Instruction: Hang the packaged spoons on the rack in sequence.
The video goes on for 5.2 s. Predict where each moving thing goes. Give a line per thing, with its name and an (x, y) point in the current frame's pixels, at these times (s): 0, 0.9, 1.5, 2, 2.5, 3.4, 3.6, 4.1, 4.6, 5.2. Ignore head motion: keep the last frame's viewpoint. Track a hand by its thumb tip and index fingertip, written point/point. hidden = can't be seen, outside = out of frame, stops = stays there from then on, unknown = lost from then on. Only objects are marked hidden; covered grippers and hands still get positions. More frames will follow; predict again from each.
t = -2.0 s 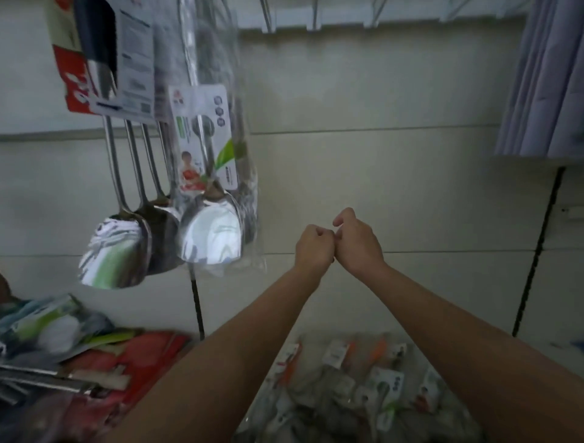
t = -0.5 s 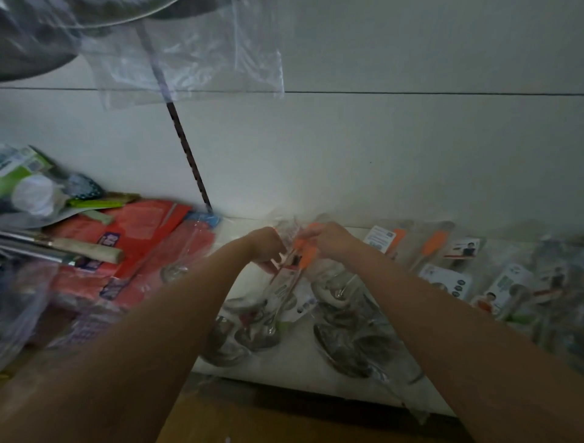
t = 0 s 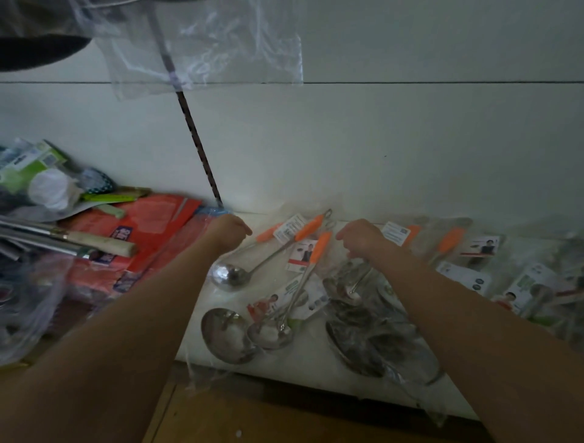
orange-handled steel ladle in clear bag: (266, 257) (307, 252) (307, 252) (307, 252) (307, 252) (307, 252) (307, 252) (307, 252) (307, 252) hidden
small orange-handled ladle with portrait label: hidden hidden hidden outside outside (492, 227) (449, 252) (445, 262) hidden hidden
wooden-handled spatula with blue card: hidden hidden outside outside outside outside outside outside outside (579, 278)
left hand: (235, 231)/(248, 232) (196, 230)/(214, 229) (367, 228)/(386, 230) (495, 241)/(504, 249) (547, 310)/(541, 314) (478, 242)/(486, 219) (452, 273)/(448, 239) (550, 302)/(539, 287) (529, 218)/(536, 233) (518, 115)/(477, 104)
right hand: (345, 236)/(342, 235) (322, 224)/(315, 229) (474, 245)/(460, 248) outside outside (565, 285)/(558, 286) (562, 274)/(553, 283) (575, 288)/outside (523, 225)/(521, 238) (433, 218)/(425, 219)

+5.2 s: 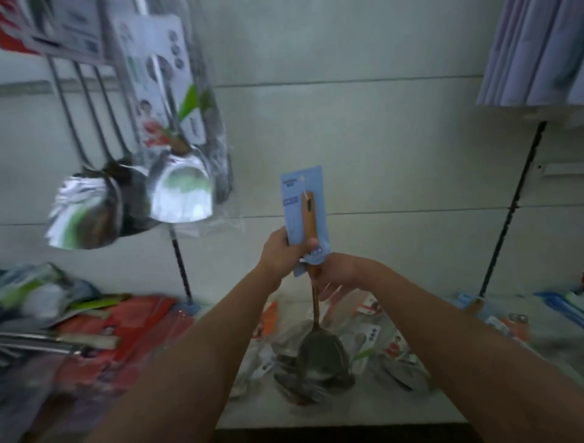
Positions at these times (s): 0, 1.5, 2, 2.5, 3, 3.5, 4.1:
wooden-handled spatula with blue card: (315, 285) (114, 177) (217, 116) (244, 57) (243, 56) (198, 12) (218, 18)
left hand: (322, 239)/(312, 234) (157, 25)/(162, 74) outside/(206, 7) outside outside outside outside
right hand: (311, 282)/(310, 284) outside outside outside outside outside outside

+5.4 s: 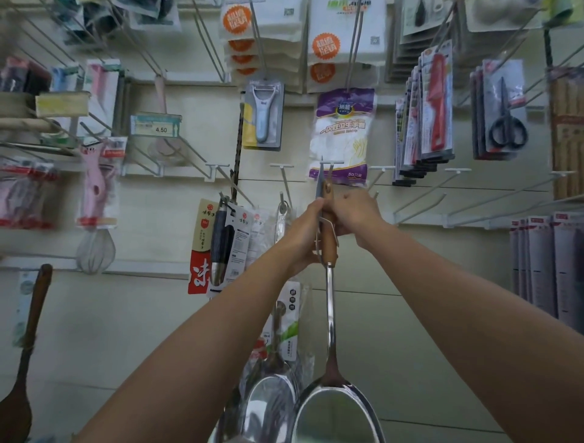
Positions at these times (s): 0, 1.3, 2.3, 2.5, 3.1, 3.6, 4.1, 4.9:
wooden-handled spatula with blue card: (329, 288) (327, 316) stops
left hand: (324, 200)/(340, 217) (358, 306)/(367, 311) outside outside outside outside outside outside
right hand: (317, 200)/(326, 210) (363, 309)/(366, 304) outside outside outside outside outside outside

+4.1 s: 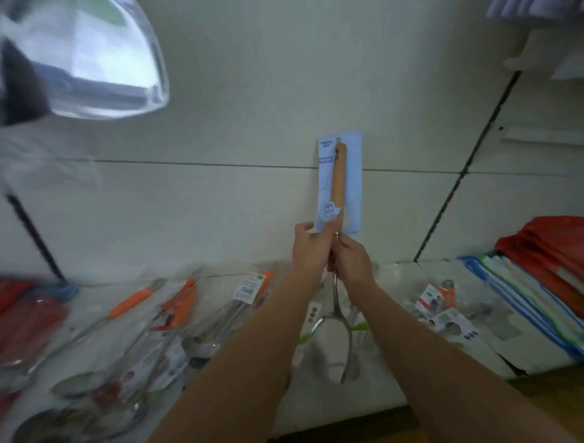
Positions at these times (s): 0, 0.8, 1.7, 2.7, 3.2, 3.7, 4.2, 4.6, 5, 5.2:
wooden-handled spatula with blue card: (335, 248) (225, 256) (262, 203) hidden hidden hidden outside outside outside outside
left hand: (337, 218)/(315, 225) (212, 192)/(210, 184) (258, 30)/(286, 38) unknown
right hand: (326, 237)/(321, 250) (227, 245)/(224, 250) (242, 21)/(271, 43) unknown

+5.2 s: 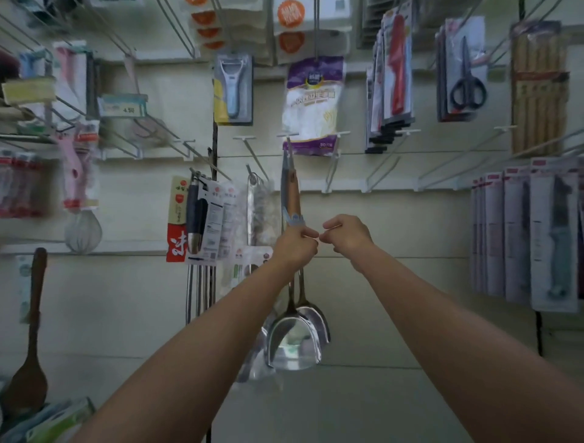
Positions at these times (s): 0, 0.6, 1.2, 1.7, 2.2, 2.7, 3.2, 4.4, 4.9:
all-steel spatula in clear bag with white-green label: outside outside outside outside outside outside outside (381, 421) (262, 352)
left hand: (311, 247)/(320, 240) (377, 349)/(380, 346) outside unknown
right hand: (321, 238)/(323, 227) (380, 350)/(379, 338) outside outside outside outside outside (369, 329)/(373, 319) (259, 262)/(264, 257)

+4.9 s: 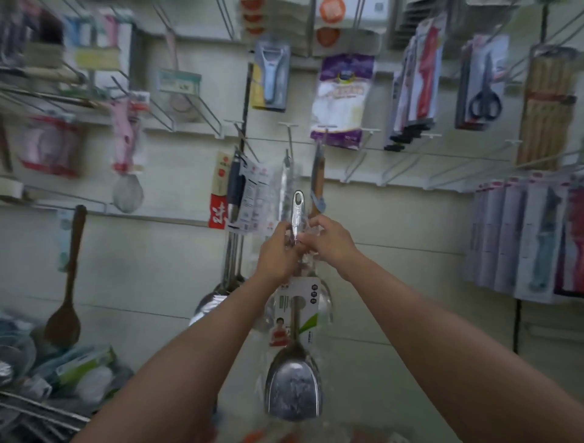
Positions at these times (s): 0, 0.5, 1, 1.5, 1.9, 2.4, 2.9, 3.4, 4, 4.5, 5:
all-steel spatula in clear bag with white-green label: (297, 306) (273, 256) (281, 244) (281, 251) (275, 250) (283, 256) (283, 256) (283, 256) hidden hidden hidden
left hand: (307, 241)/(301, 230) (286, 196)/(283, 183) (293, 190)/(291, 179) (295, 192)/(288, 182) (288, 194)/(268, 177) (359, 253)/(355, 254) (376, 352)/(380, 361) (397, 401)/(398, 406) outside outside outside
right hand: (297, 235)/(302, 231) (279, 188)/(284, 184) (287, 182)/(291, 178) (287, 182)/(295, 181) (289, 189)/(293, 184) (360, 253)/(361, 248) (379, 348)/(379, 345) (409, 413)/(406, 412) outside outside outside

